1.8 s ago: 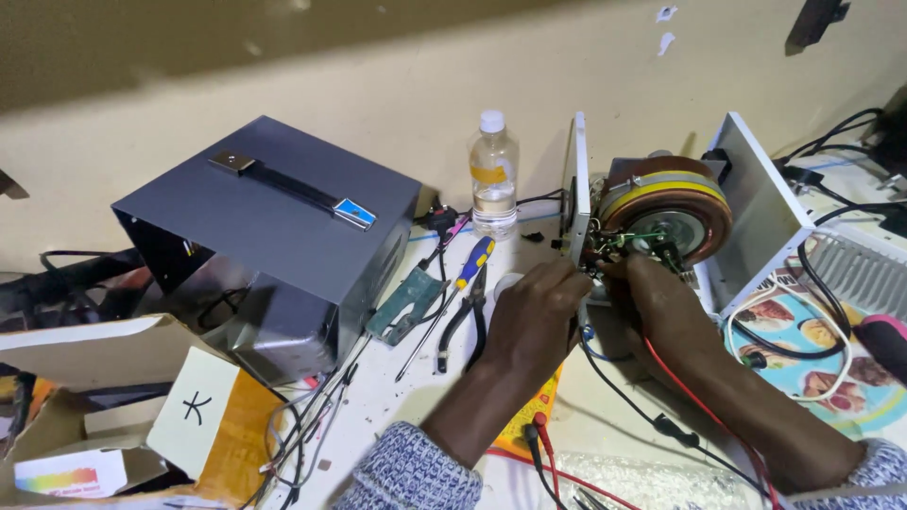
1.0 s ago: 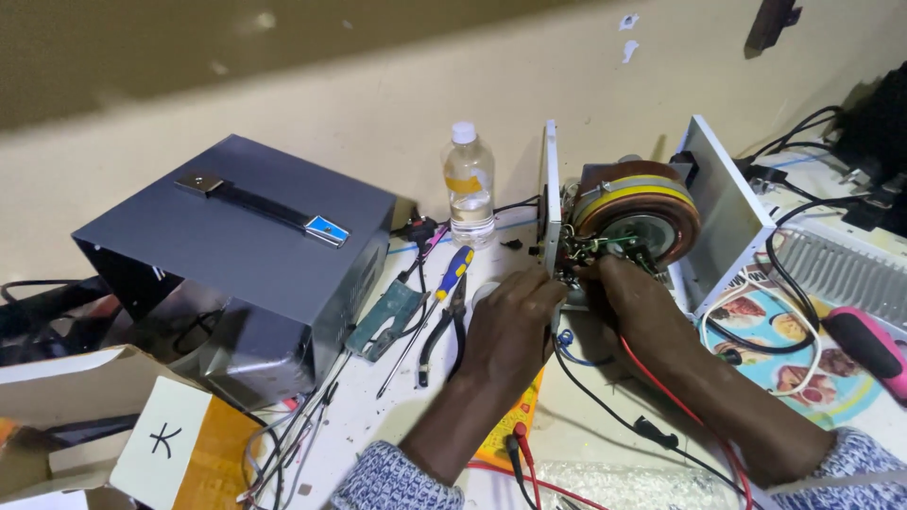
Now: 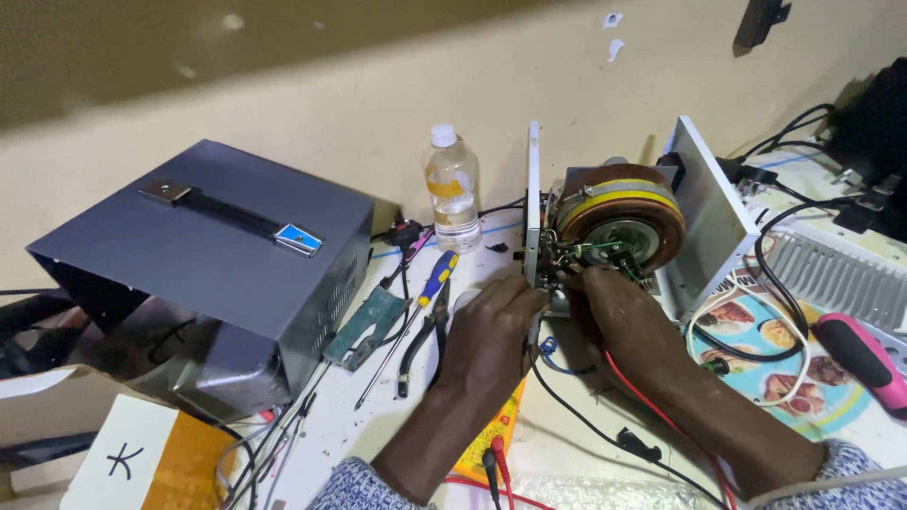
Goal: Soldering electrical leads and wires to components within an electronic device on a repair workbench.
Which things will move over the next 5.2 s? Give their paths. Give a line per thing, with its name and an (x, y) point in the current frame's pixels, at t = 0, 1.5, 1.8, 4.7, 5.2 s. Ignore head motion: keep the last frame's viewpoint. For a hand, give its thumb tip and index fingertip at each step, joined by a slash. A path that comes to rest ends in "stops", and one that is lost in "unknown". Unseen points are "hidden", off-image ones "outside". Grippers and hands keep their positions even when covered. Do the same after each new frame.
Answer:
red multimeter probe: (592, 319) (581, 348) (589, 342) stops
black multimeter probe: (536, 326) (545, 368) stops
left hand: (534, 317)/(551, 303) (496, 284)/(520, 253) (520, 256)/(523, 250) (428, 191)/(453, 170) (442, 267)/(456, 259)
right hand: (584, 335)/(578, 290) (619, 379)/(583, 356) (743, 254)/(732, 244) unknown

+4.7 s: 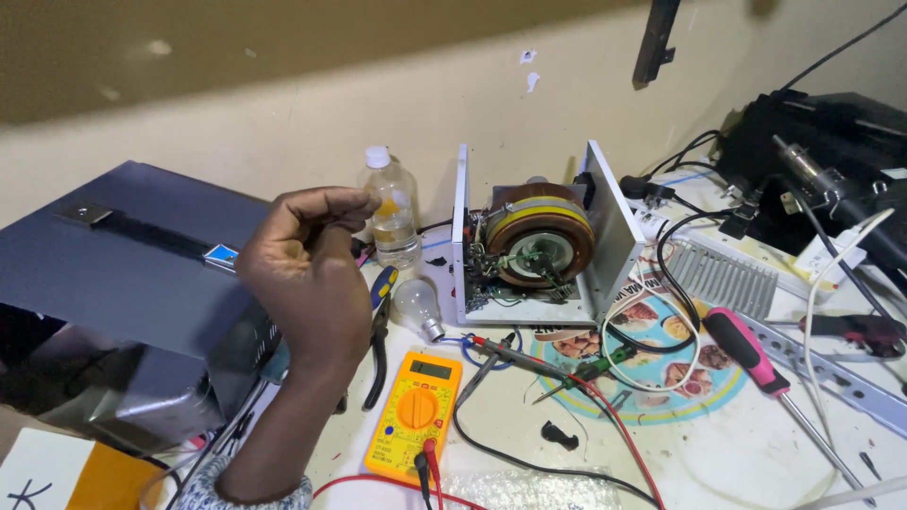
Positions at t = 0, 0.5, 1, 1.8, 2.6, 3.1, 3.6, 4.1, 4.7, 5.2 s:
soldering iron with glowing red handle: hidden hidden (777, 347) (612, 387) (678, 327) (642, 351) (614, 326) (597, 313) (615, 338) (630, 349)
green sandpaper piece: hidden hidden (325, 320) (488, 382) (457, 408) (442, 420) (468, 428) (498, 436) stops
left hand: (349, 220)/(370, 201) (368, 291)/(384, 282) (311, 358)/(319, 346) (505, 409)/(523, 361) (507, 390)/(517, 392) (531, 399)/(532, 386) (540, 372)/(544, 353) (516, 359)/(509, 371) (502, 329)/(504, 334) (504, 327)/(506, 334)

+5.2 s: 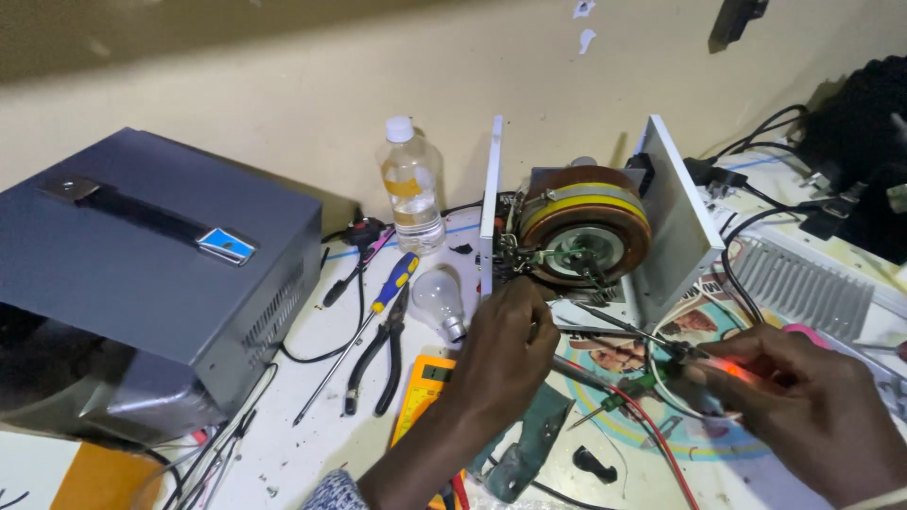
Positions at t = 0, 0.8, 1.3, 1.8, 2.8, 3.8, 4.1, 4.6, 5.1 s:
soldering iron with glowing red handle: (686, 354) (671, 350) (668, 348) (667, 348) (670, 349) (667, 349) (723, 354) outside (705, 294)
left hand: (539, 320)/(540, 329) (545, 320)/(542, 329) (545, 322)/(541, 332) (544, 322)/(540, 330) (543, 320)/(539, 330) (544, 316)/(543, 327) (553, 314)/(547, 326) (519, 315)/(527, 313) (426, 359)/(443, 358)
right hand: (697, 373)/(703, 368) (679, 374)/(690, 371) (676, 374)/(690, 367) (676, 374)/(689, 365) (675, 375)/(690, 364) (678, 379)/(691, 362) (729, 388)/(748, 367) (905, 381)/(901, 414) (642, 339)/(688, 360)

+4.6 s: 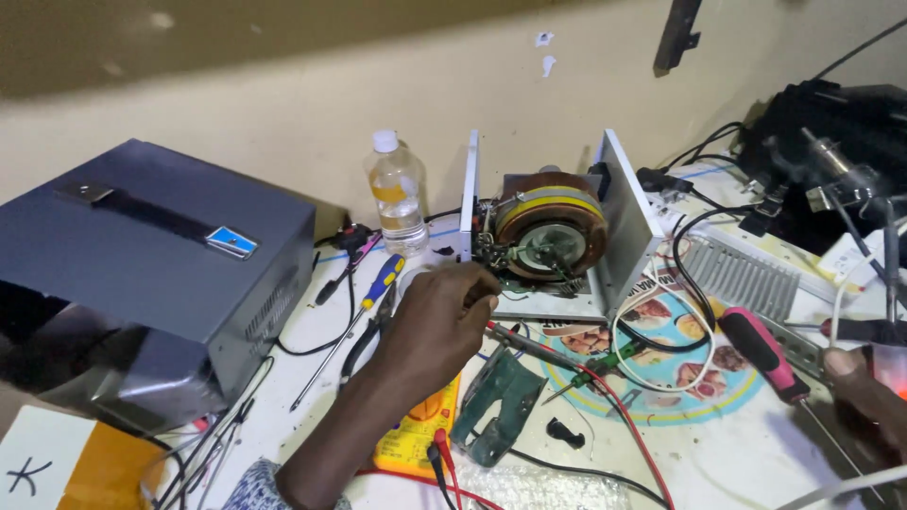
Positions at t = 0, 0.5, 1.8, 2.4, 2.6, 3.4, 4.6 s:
soldering iron with glowing red handle: (890, 371) (650, 279) outside (696, 384) (591, 500) (627, 364) (566, 270)
black-handled pliers: (366, 337) hidden (513, 370) (479, 356) (472, 370) (457, 373) (457, 373)
green-handled pliers: hidden hidden hidden outside outside (535, 350) (437, 231)
left hand: (492, 301)/(500, 300) (412, 342)/(427, 342) (506, 380)/(478, 384) (475, 379)/(477, 356) (449, 342)/(458, 317) (540, 323)/(537, 345) (438, 253)/(455, 243)
right hand: (825, 355)/(825, 384) (601, 322)/(639, 337) (882, 328)/(905, 343) (655, 438)/(677, 438) outside/(634, 487) (553, 414)/(569, 372) (518, 294)/(524, 279)

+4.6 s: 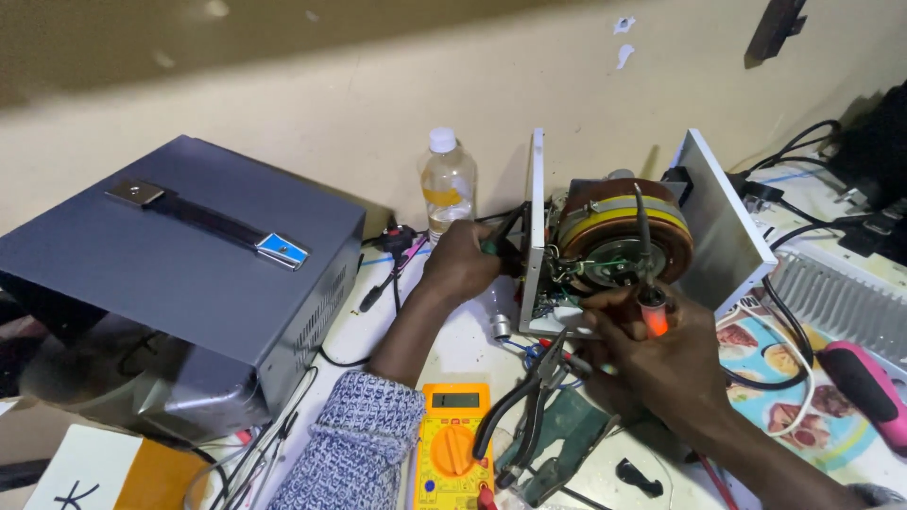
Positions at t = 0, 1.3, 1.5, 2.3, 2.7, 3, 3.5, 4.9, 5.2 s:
green-handled pliers: (496, 241) (455, 287) (480, 249) (463, 277) (465, 314) (421, 375) stops
left hand: (496, 265)/(513, 254) (477, 308)/(476, 293) (504, 264)/(506, 258) (501, 273)/(484, 264) (472, 330)/(466, 310) (562, 355)/(562, 323) (587, 377)/(565, 310) (599, 353)/(544, 266) (596, 342)/(540, 266)
right hand: (592, 318)/(599, 301) (572, 324)/(580, 305) (585, 316)/(605, 310) (581, 325)/(593, 311) (582, 334)/(589, 325) (588, 333)/(614, 335) (590, 347)/(586, 328) (576, 346)/(605, 349) (587, 338)/(610, 345)

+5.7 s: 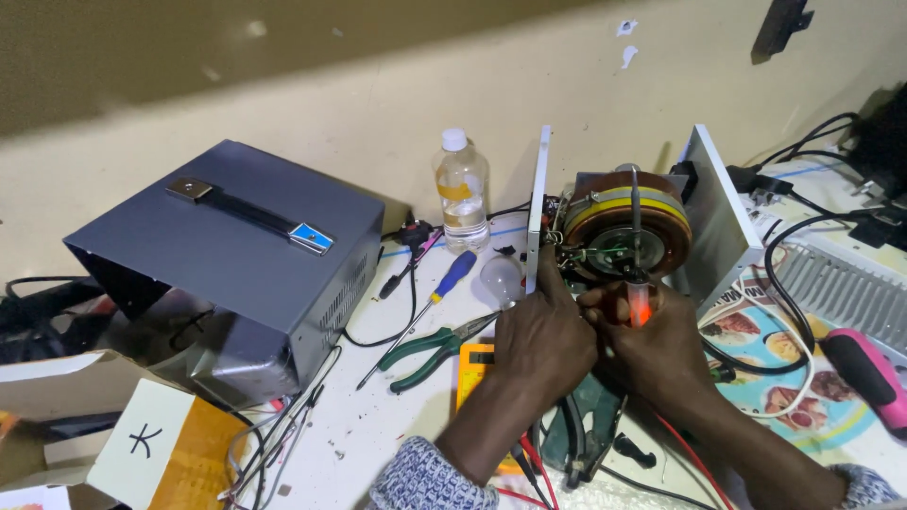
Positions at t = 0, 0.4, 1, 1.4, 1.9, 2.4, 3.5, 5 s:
soldering iron with glowing red handle: (638, 280) (641, 279) (651, 275) (624, 272) (610, 273) (607, 272) (609, 271) (620, 293)
left hand: (579, 323)/(543, 251) (587, 313)/(552, 246) (559, 308)/(568, 284) (543, 307)/(550, 302) (544, 303)/(545, 308) (556, 345)/(564, 318) (563, 341)/(574, 305) (583, 338)/(571, 320)
right hand: (581, 310)/(601, 320) (583, 315)/(602, 314) (574, 300)/(605, 315) (590, 303)/(575, 281) (590, 299)/(589, 281) (586, 297)/(564, 275) (592, 293)/(573, 269) (595, 312)/(570, 304)

